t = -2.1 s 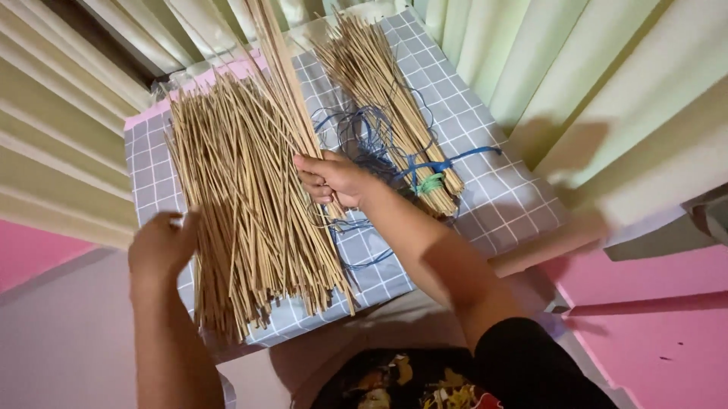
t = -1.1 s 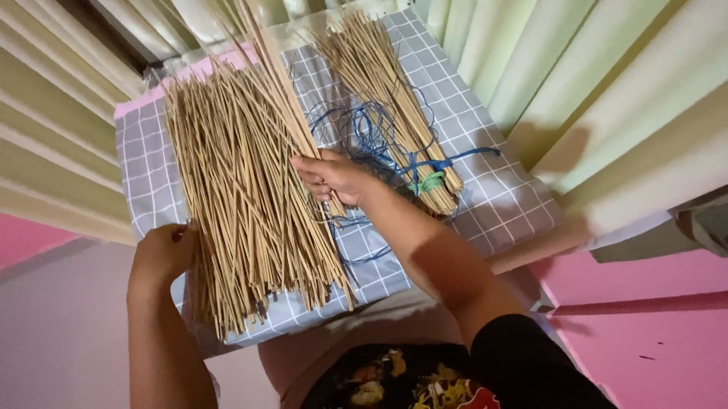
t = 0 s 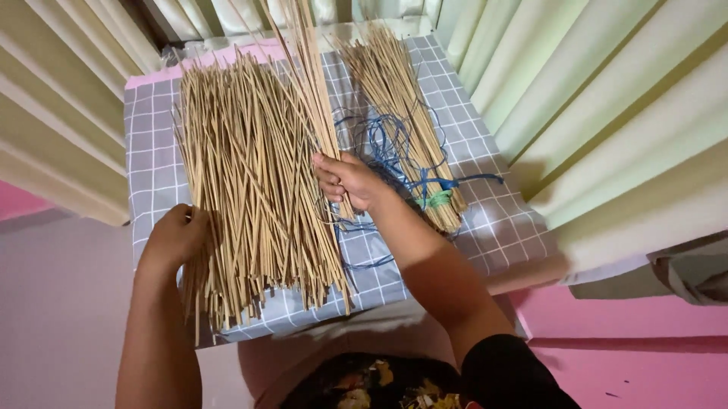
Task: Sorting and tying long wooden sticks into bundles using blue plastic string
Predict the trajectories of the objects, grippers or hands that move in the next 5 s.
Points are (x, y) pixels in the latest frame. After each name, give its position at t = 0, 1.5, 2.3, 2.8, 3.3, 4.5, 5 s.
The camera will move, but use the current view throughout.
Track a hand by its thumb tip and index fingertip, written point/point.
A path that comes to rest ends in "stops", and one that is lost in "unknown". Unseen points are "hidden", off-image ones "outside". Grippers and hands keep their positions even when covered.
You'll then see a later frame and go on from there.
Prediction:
bunch of long wooden sticks: (316, 107) (315, 108) (321, 113) (311, 112) (309, 114) (386, 110) (355, 110)
handful of long wooden sticks: hidden (180, 179) (216, 150) (276, 138) (287, 141) (280, 137) (287, 140)
left hand: (202, 214)/(195, 217) (197, 219)/(181, 218) (222, 192)/(235, 182) (278, 139)/(268, 140) (296, 146)/(300, 159) (284, 146)/(287, 155) (300, 154)/(298, 159)
right hand: (320, 158)/(328, 171) (314, 154)/(328, 169) (314, 155)/(316, 172) (294, 175)/(299, 162) (303, 178)/(307, 170) (350, 138)/(345, 150) (337, 149)/(330, 144)

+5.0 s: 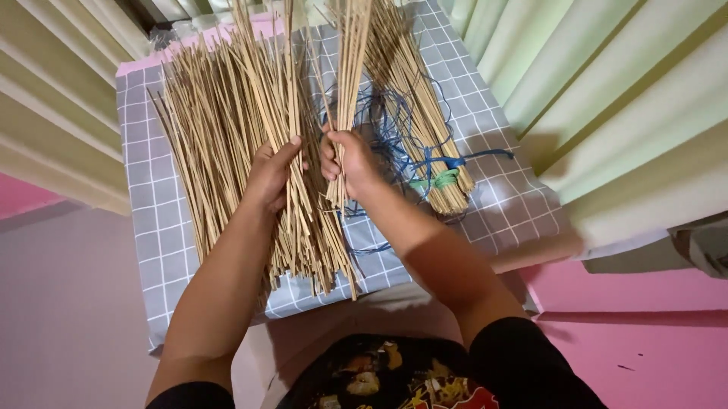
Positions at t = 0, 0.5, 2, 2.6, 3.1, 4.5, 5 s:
handful of long wooden sticks: (279, 125) (287, 129) (294, 132) (293, 131) (290, 130) (297, 132) (295, 133)
left hand: (293, 139)/(292, 144) (305, 148)/(298, 157) (310, 155)/(303, 163) (315, 159)/(308, 158) (309, 150)/(302, 160) (308, 158)/(305, 171) (313, 143)/(311, 170)
right hand: (332, 131)/(324, 127) (316, 133)/(316, 132) (332, 119)/(333, 157) (315, 134)/(316, 140) (330, 129)/(326, 140) (317, 137)/(316, 140) (319, 128)/(319, 137)

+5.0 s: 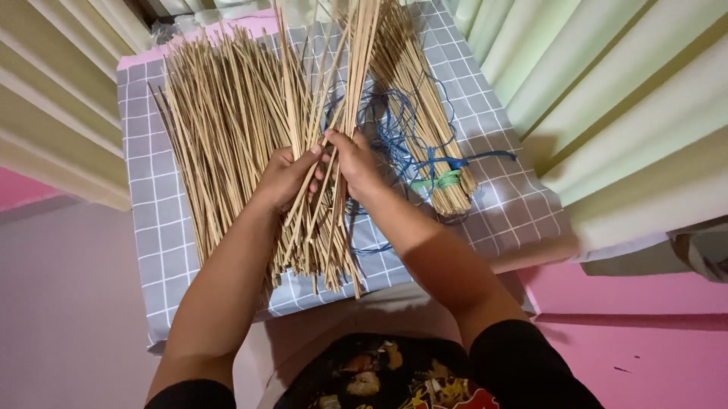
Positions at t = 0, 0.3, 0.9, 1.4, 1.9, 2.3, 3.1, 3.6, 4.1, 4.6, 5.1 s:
bunch of long wooden sticks: (355, 89) (362, 86) (349, 92) (354, 91) (361, 90) (354, 90) (351, 91) (361, 94) (355, 94) (340, 93) (341, 95)
left hand: (318, 141)/(315, 168) (314, 144)/(319, 164) (318, 143)/(320, 166) (315, 142)/(321, 163) (313, 142)/(319, 165) (319, 144)/(323, 167) (323, 149)/(325, 173) (321, 147)/(328, 176) (311, 142)/(328, 175) (309, 142)/(319, 170) (326, 149)/(319, 174)
right hand: (324, 127)/(324, 135) (340, 120)/(340, 139) (321, 130)/(329, 148) (322, 128)/(321, 141) (332, 126)/(334, 141) (323, 128)/(327, 141) (320, 131)/(326, 149) (332, 122)/(341, 154) (328, 126)/(326, 149) (313, 133)/(314, 147) (323, 138)/(326, 149)

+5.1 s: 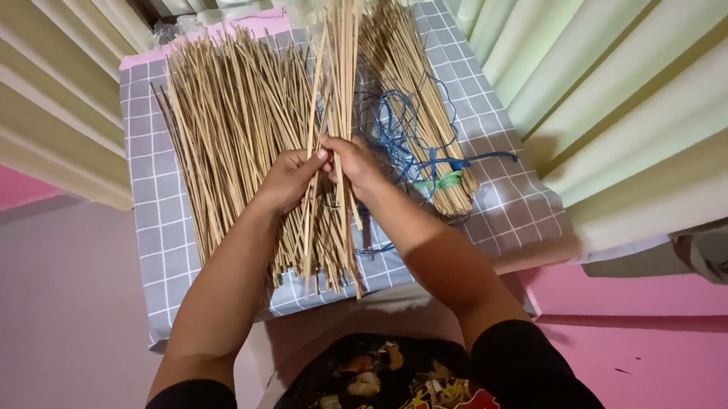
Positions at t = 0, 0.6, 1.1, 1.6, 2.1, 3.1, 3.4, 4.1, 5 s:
bunch of long wooden sticks: (340, 93) (350, 89) (352, 89) (343, 89) (355, 90) (370, 77) (421, 43) (424, 79) (207, 83)
left hand: (325, 147)/(318, 173) (326, 151)/(320, 171) (309, 137)/(325, 169) (320, 149)/(325, 178) (310, 142)/(319, 172) (309, 139)/(330, 176) (319, 138)/(334, 175) (326, 144)/(337, 177) (295, 139)/(300, 124)
right hand: (322, 137)/(325, 148) (329, 127)/(331, 145) (328, 129)/(329, 143) (319, 129)/(326, 151) (331, 124)/(335, 158) (348, 110)/(340, 116) (384, 54)/(382, 57) (378, 138)/(380, 150) (295, 197)/(303, 194)

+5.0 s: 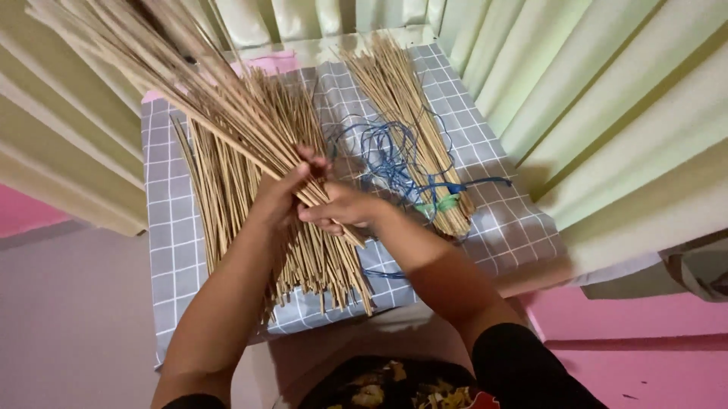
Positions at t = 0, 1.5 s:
left hand: (308, 163)/(311, 151) (329, 150)/(314, 151)
right hand: (305, 216)/(311, 214) (335, 156)/(307, 165)

